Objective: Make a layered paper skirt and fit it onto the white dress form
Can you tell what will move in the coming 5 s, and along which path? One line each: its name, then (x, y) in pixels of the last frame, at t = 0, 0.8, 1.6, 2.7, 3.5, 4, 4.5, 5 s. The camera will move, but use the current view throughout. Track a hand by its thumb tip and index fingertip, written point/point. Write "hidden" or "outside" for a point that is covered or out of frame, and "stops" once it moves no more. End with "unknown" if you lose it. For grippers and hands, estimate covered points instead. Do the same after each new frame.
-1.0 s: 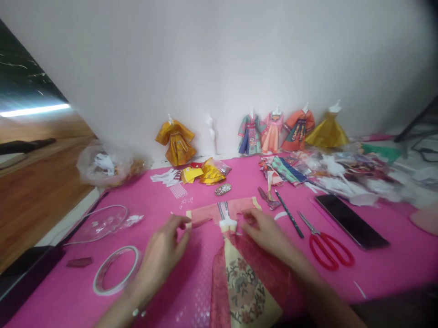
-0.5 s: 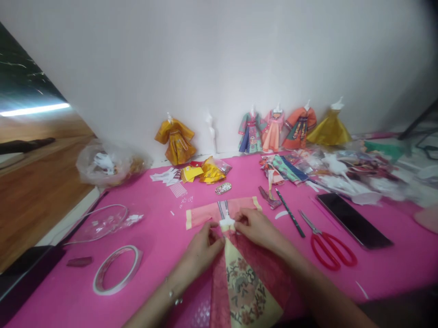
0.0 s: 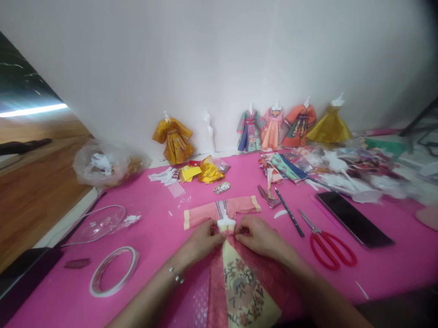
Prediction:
white dress form with red and cream floral skirt: (229, 248) (230, 246) (229, 245) (236, 289) (227, 268) (227, 269) (224, 266) (221, 264)
left hand: (229, 236)/(225, 234) (230, 231)/(227, 232) (233, 234)/(230, 227) (249, 290)/(250, 265) (236, 261)/(238, 249) (239, 263)/(237, 249) (237, 260)/(233, 246) (233, 256)/(230, 245)
right hand: (241, 236)/(236, 240) (240, 234)/(238, 237) (240, 232)/(244, 243) (253, 289)/(245, 273) (264, 250)/(267, 252) (246, 250)/(236, 247) (244, 258)/(247, 247) (240, 258)/(246, 265)

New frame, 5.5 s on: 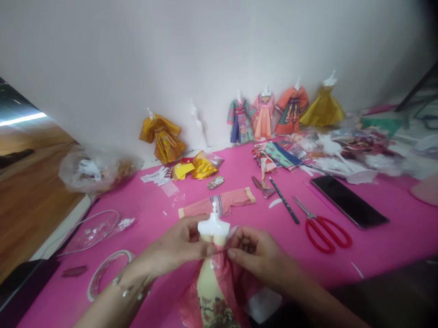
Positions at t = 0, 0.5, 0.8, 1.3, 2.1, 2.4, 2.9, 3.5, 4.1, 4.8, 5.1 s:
white dress form with red and cream floral skirt: (214, 258) (213, 259) (217, 263) (218, 272) (220, 272) (218, 267) (218, 261) (219, 261) stops
left hand: (222, 250)/(219, 240) (224, 250)/(221, 241) (229, 257)/(228, 246) (229, 266)/(228, 253) (232, 264)/(231, 252) (230, 259)/(230, 248) (229, 250)/(225, 247) (227, 246)/(226, 243) (230, 243)/(225, 245) (230, 245)/(228, 229) (231, 245)/(227, 225)
right hand: (227, 253)/(228, 254) (232, 252)/(233, 260) (233, 255)/(239, 254) (234, 271)/(228, 259) (245, 254)/(251, 258) (246, 250)/(255, 254) (240, 243)/(243, 252) (237, 251)/(239, 261) (233, 261)/(228, 274) (227, 291)/(213, 294) (241, 268)/(237, 276)

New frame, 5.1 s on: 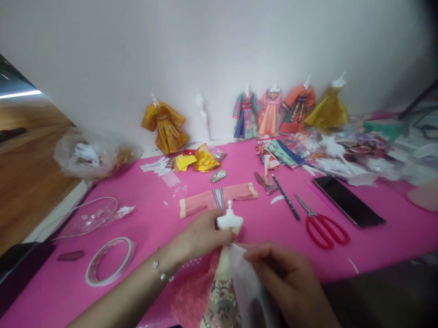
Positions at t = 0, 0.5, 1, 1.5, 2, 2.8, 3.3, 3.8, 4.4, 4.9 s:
left hand: (235, 235)/(230, 217) (235, 238)/(236, 225) (228, 230)/(230, 223) (228, 228)/(229, 224) (225, 241)/(231, 228) (233, 239)/(234, 229) (222, 244)/(228, 226) (223, 243)/(225, 233) (226, 238)/(224, 230) (232, 240)/(227, 233)
right hand: (248, 257)/(243, 264) (270, 227)/(271, 228) (247, 236)/(241, 242) (238, 233)/(237, 239) (233, 233)/(233, 237) (231, 233)/(235, 239) (244, 229)/(225, 225) (239, 232)/(237, 234) (245, 228)/(250, 234) (247, 240)/(249, 246)

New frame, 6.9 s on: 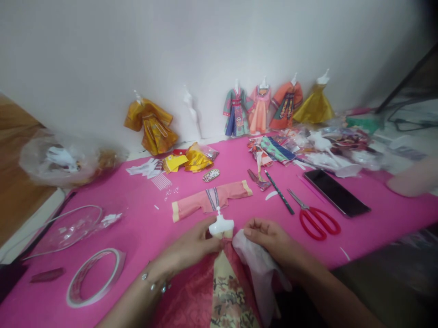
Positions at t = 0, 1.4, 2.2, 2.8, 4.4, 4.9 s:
white dress form with red and cream floral skirt: (223, 255) (226, 255) (229, 259) (227, 259) (184, 213) (193, 212)
right hand: (241, 230)/(247, 236) (252, 238)/(245, 232) (246, 254)/(246, 260) (239, 274)/(232, 288) (270, 262)/(257, 251) (273, 235)/(271, 235)

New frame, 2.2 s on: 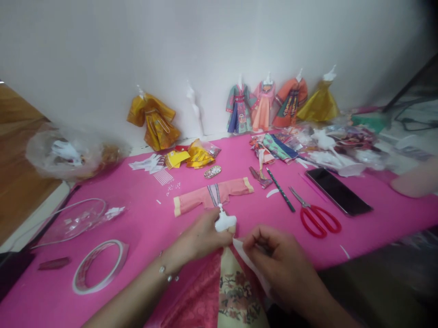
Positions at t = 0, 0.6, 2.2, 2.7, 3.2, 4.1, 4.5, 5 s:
white dress form with red and cream floral skirt: (229, 252) (227, 253) (186, 203) (195, 205) (215, 203) (220, 197) stops
right hand: (245, 248)/(245, 254) (238, 268)/(231, 280) (269, 255)/(257, 244) (273, 231)/(271, 230) (214, 198)/(216, 193) (222, 190)/(220, 179) (227, 182)/(221, 184) (226, 188)/(222, 182)

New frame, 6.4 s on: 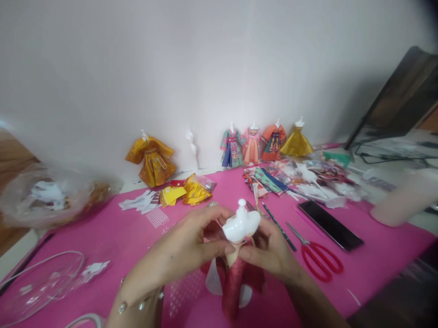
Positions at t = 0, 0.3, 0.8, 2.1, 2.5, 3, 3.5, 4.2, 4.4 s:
white dress form with red and cream floral skirt: (238, 252) (238, 257) (236, 256) (237, 257) (238, 255) (238, 259) (238, 257) (239, 257) (244, 259)
left hand: (235, 246)/(235, 237) (236, 256)/(240, 229) (230, 246)/(239, 234) (235, 250)/(238, 234) (234, 246)/(238, 233) (237, 252)/(237, 234) (235, 249)/(240, 232) (238, 254)/(239, 226) (253, 264)/(239, 226)
right hand: (238, 251)/(235, 226) (236, 253)/(236, 233) (239, 249)/(234, 231) (238, 246)/(233, 233) (243, 244)/(235, 239) (236, 257)/(233, 233) (245, 243)/(236, 236) (245, 252)/(242, 227) (256, 255)/(254, 239)

